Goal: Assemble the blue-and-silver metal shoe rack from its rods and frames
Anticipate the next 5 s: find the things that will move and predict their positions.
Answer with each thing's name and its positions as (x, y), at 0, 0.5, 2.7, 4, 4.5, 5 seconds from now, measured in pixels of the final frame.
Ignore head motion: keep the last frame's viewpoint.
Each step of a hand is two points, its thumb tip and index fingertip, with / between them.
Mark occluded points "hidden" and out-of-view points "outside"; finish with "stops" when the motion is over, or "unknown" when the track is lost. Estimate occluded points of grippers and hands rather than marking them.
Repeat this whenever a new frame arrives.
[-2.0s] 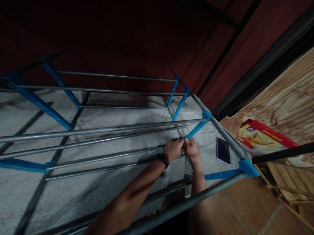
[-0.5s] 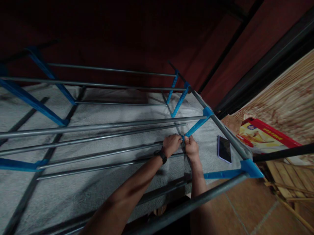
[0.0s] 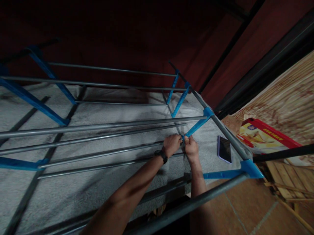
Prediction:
blue-and-silver shoe rack frame: (120, 125) (120, 126) (135, 126) stops
silver metal rod: (120, 151) (120, 151) (132, 151) (128, 153) stops
right hand: (186, 137)/(185, 138) (186, 137)/(185, 138) (105, 163)/(99, 156) (94, 164)/(86, 160) (93, 165)/(81, 161) (95, 165)/(82, 162)

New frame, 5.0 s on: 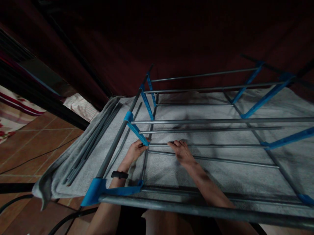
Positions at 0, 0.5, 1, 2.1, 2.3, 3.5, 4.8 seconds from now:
silver metal rod: (206, 130) (206, 130) (206, 130) (206, 130) (206, 130) (206, 130) (201, 126)
right hand: (177, 149)/(168, 145) (176, 148)/(168, 144) (177, 148)/(168, 145) (176, 148)/(168, 144) (176, 148)/(167, 145) (175, 148)/(168, 144) (195, 134)/(193, 128)

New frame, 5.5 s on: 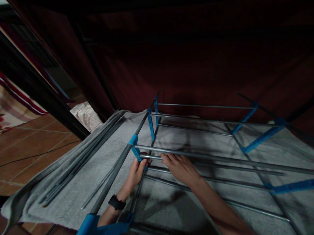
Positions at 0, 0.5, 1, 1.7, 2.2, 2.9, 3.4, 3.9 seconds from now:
blue-and-silver shoe rack frame: (201, 155) (198, 153) (196, 151) (196, 151) (199, 152) (205, 152) stops
silver metal rod: (205, 164) (212, 164) (206, 173) (200, 176) (199, 188) (200, 190) (193, 189) (194, 189)
right hand: (164, 164)/(162, 158) (164, 160)/(164, 157) (163, 165)/(164, 161) (162, 172)/(160, 166) (162, 178)/(160, 172) (165, 181)/(162, 176) (165, 183)/(161, 178) (166, 183)/(161, 179)

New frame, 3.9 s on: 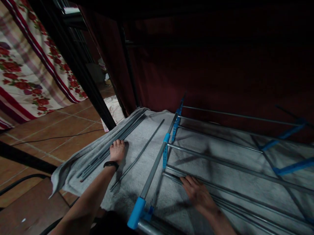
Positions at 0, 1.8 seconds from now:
silver metal rod: (219, 200) (240, 209)
silver metal rod: (115, 146) (151, 183)
left hand: (122, 148)/(123, 144) (139, 185)/(144, 180)
right hand: (186, 185)/(180, 180) (182, 193)/(172, 183)

